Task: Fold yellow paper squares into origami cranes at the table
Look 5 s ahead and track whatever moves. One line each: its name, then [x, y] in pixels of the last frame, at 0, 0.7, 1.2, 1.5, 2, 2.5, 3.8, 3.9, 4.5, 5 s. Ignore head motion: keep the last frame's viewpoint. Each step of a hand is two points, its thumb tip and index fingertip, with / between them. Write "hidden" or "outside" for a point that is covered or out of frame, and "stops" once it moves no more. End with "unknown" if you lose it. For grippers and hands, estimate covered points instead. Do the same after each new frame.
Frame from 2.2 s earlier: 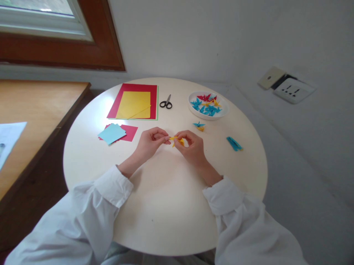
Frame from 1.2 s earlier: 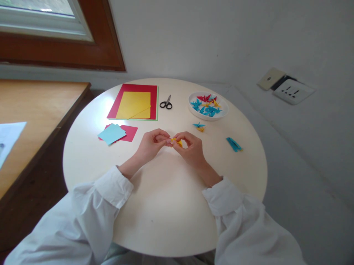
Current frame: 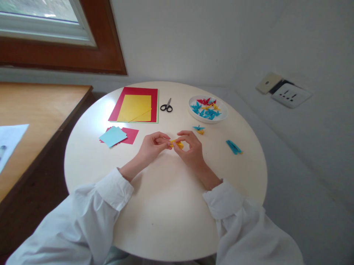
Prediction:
yellow origami crane: [176, 144] [171, 141] [169, 142] [168, 143] [166, 141] stops
right hand: [174, 143]/[176, 144] [173, 141]/[171, 142] [175, 141]/[172, 141] [173, 142]/[172, 141] [173, 144]/[172, 143] [172, 142]/[173, 144] [173, 144]/[175, 147] [173, 144]/[175, 147] [173, 145]/[176, 147] [172, 142]/[177, 136]

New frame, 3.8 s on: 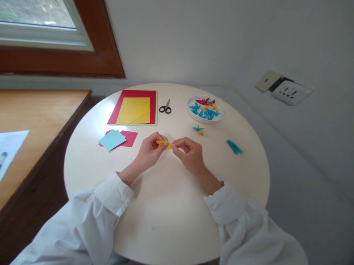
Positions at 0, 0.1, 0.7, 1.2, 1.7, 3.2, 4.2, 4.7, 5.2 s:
yellow origami crane: [165, 144] [166, 144] [165, 144] [164, 143] [164, 142] [165, 142] [171, 139] stops
left hand: [172, 142]/[164, 146] [172, 143]/[164, 146] [171, 143]/[164, 146] [169, 141]/[164, 139] [168, 140]/[164, 137] [168, 141]/[164, 138] [169, 142]/[168, 143] [171, 144]/[170, 144] [173, 144]/[165, 143]
right hand: [172, 146]/[174, 149] [172, 147]/[175, 149] [173, 147]/[175, 149] [171, 144]/[176, 138] [172, 142]/[176, 139] [170, 145]/[172, 138] [173, 142]/[173, 140] [174, 142]/[174, 145] [172, 144]/[170, 143]

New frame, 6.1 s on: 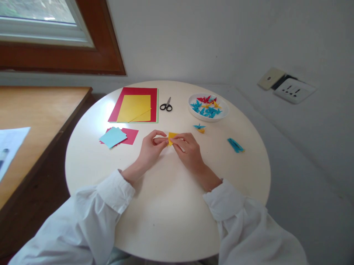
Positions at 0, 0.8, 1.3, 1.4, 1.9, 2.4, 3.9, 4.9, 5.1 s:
yellow origami crane: [171, 138] [171, 135] [171, 138] [170, 138] [172, 139] [173, 143] [176, 142] stops
left hand: [171, 142]/[166, 138] [171, 140]/[164, 136] [171, 140]/[166, 135] [171, 139]/[165, 136] [173, 144]/[167, 131] [168, 141]/[170, 142] [171, 142]/[169, 143] [172, 144]/[170, 147] [172, 146]/[169, 148]
right hand: [174, 141]/[168, 142] [177, 142]/[165, 138] [176, 138]/[175, 138] [175, 139]/[174, 137] [178, 138]/[178, 134] [182, 132]/[179, 134] [173, 140]/[176, 141] [175, 141]/[182, 146] [175, 141]/[181, 145]

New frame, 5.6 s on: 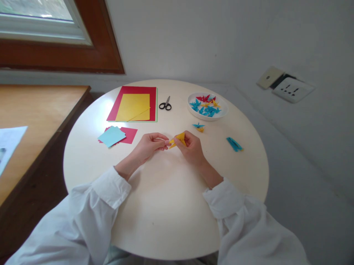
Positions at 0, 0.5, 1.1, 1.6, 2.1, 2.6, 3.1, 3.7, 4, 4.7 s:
right hand: [174, 139]/[180, 143] [175, 139]/[180, 143] [173, 141]/[178, 145] [172, 141]/[176, 143] [173, 139]/[173, 140] stops

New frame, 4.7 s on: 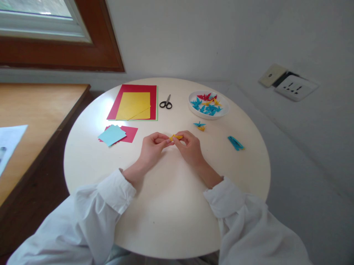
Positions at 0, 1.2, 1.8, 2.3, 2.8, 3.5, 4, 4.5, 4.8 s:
yellow origami crane: [175, 138] [175, 138] [173, 139] [171, 137] [169, 138] stops
left hand: [174, 140]/[168, 141] [168, 138]/[168, 136] [170, 139]/[166, 137] stops

